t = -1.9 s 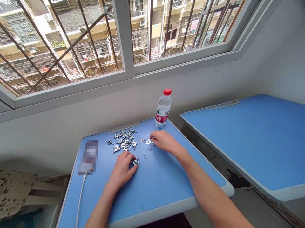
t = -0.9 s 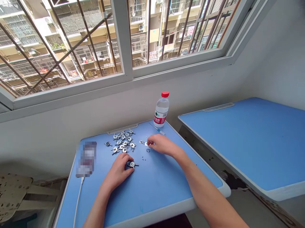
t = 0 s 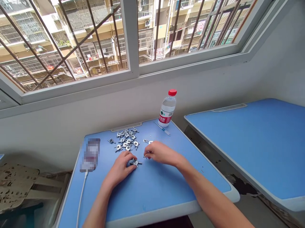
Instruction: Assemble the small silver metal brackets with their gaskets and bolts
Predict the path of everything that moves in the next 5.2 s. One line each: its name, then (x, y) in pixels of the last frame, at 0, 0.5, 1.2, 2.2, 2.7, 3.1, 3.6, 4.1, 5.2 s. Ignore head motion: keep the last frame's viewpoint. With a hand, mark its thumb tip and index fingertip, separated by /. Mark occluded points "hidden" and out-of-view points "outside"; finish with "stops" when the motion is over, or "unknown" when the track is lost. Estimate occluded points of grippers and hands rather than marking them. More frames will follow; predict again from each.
black ring gasket: (145, 156) (137, 164) (136, 163) hidden hidden hidden hidden hidden hidden
flat silver cover plate: hidden (155, 145) (155, 145) (155, 144) (155, 144) (156, 143) (154, 145) (141, 159) (134, 160)
left hand: (134, 166)/(138, 162) (133, 165)/(137, 163) (134, 166)/(137, 163) (132, 167)/(136, 162) (129, 168)/(136, 162) (130, 168)/(135, 162) (131, 168)/(135, 162) (131, 168)/(136, 162) (132, 158)/(135, 161)
right hand: (148, 155)/(145, 159) (141, 167)/(140, 171) (141, 161)/(141, 167) (154, 139)/(152, 141) (157, 144)/(155, 141) (158, 146)/(155, 145) (156, 146)/(157, 148) (145, 157)/(145, 161) (144, 163)/(141, 167)

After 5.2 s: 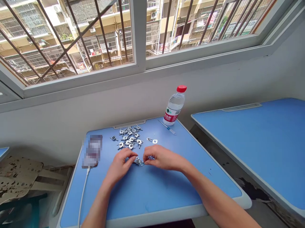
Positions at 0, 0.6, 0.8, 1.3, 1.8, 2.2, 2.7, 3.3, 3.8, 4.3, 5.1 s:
silver metal bracket with prongs: (138, 161) (138, 162) (138, 162) (140, 162) (140, 164) (141, 167) stops
flat silver cover plate: (137, 159) (139, 160) (138, 160) (140, 161) (140, 163) (142, 166) stops
small purple-handled screwdriver: (152, 158) (147, 157) (147, 157) (149, 157) hidden hidden hidden (162, 146) (157, 153) (153, 157) (149, 156)
tiny bolt: (153, 157) (153, 157) (153, 157) (153, 157) (153, 157) (153, 157) (153, 157) (153, 157) (153, 157) (152, 157) (142, 159)
left hand: (135, 157)/(138, 160) (132, 162)/(141, 162) (132, 164)/(141, 160) (138, 164)/(139, 161) (138, 166)/(140, 165) (139, 167)/(140, 167) stops
right hand: (147, 162)/(144, 166) (144, 160)/(143, 164) (143, 160)/(145, 165) (149, 161)/(147, 162) (147, 164)/(147, 167) (150, 165)/(150, 169) (151, 165)/(152, 170) (162, 147)/(160, 151) (161, 154)/(161, 158) (156, 156)/(158, 162) (145, 159)/(144, 162)

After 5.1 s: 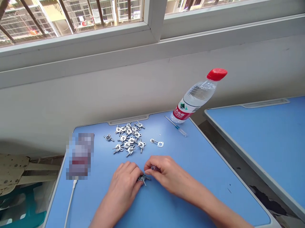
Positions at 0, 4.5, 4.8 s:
small purple-handled screwdriver: (154, 168) (159, 173) (158, 174)
left hand: (139, 178)/(141, 180) (144, 182)/(142, 184) (142, 185)/(143, 184)
right hand: (149, 170)/(148, 176) (155, 168)/(150, 176) (156, 172)/(153, 181)

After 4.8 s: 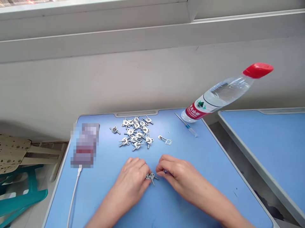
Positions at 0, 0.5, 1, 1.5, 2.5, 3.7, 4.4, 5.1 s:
small purple-handled screwdriver: (166, 171) (159, 174) (160, 174) (161, 173) (158, 178) (168, 173) (161, 174) (161, 174)
right hand: (163, 169)/(159, 178) (157, 173)/(156, 182) (157, 172)/(156, 183) (159, 171)/(157, 181) (162, 175)/(158, 185) (162, 170)/(166, 183) (155, 171)/(159, 184) (159, 174)/(159, 181)

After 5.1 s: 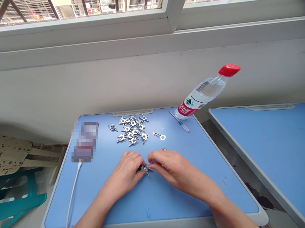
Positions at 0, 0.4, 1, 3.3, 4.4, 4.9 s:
flat silver cover plate: (145, 168) (146, 168) (146, 168) (145, 168) (144, 163) (144, 162)
small purple-handled screwdriver: (153, 162) (153, 162) (154, 163) (155, 165) (155, 159) (153, 155)
left hand: (142, 170)/(144, 171) (142, 170)/(144, 171) (141, 169)/(143, 171) (146, 173)/(143, 170) (141, 165)/(143, 165) (141, 164)/(142, 164)
right hand: (150, 162)/(152, 169) (157, 161)/(148, 164) (152, 158)/(151, 165) (150, 166)/(160, 174) (157, 157)/(155, 165) (150, 152)/(161, 161)

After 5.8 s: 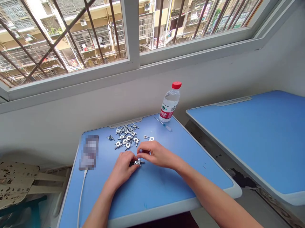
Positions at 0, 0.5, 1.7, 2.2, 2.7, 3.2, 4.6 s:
small purple-handled screwdriver: (141, 153) (142, 150) hidden (149, 151) (148, 153) (146, 157) (146, 157)
left hand: (137, 164)/(136, 164) (136, 165)/(137, 164) (137, 165)/(143, 163) (136, 167)/(138, 165) (137, 167)/(138, 162) (140, 167)/(138, 167) (139, 167)/(137, 166)
right hand: (139, 154)/(141, 158) (138, 149)/(141, 153) (148, 150)/(147, 154) (145, 154)/(145, 156) (144, 156)/(144, 159) (143, 160)/(143, 164) (144, 158)/(142, 162)

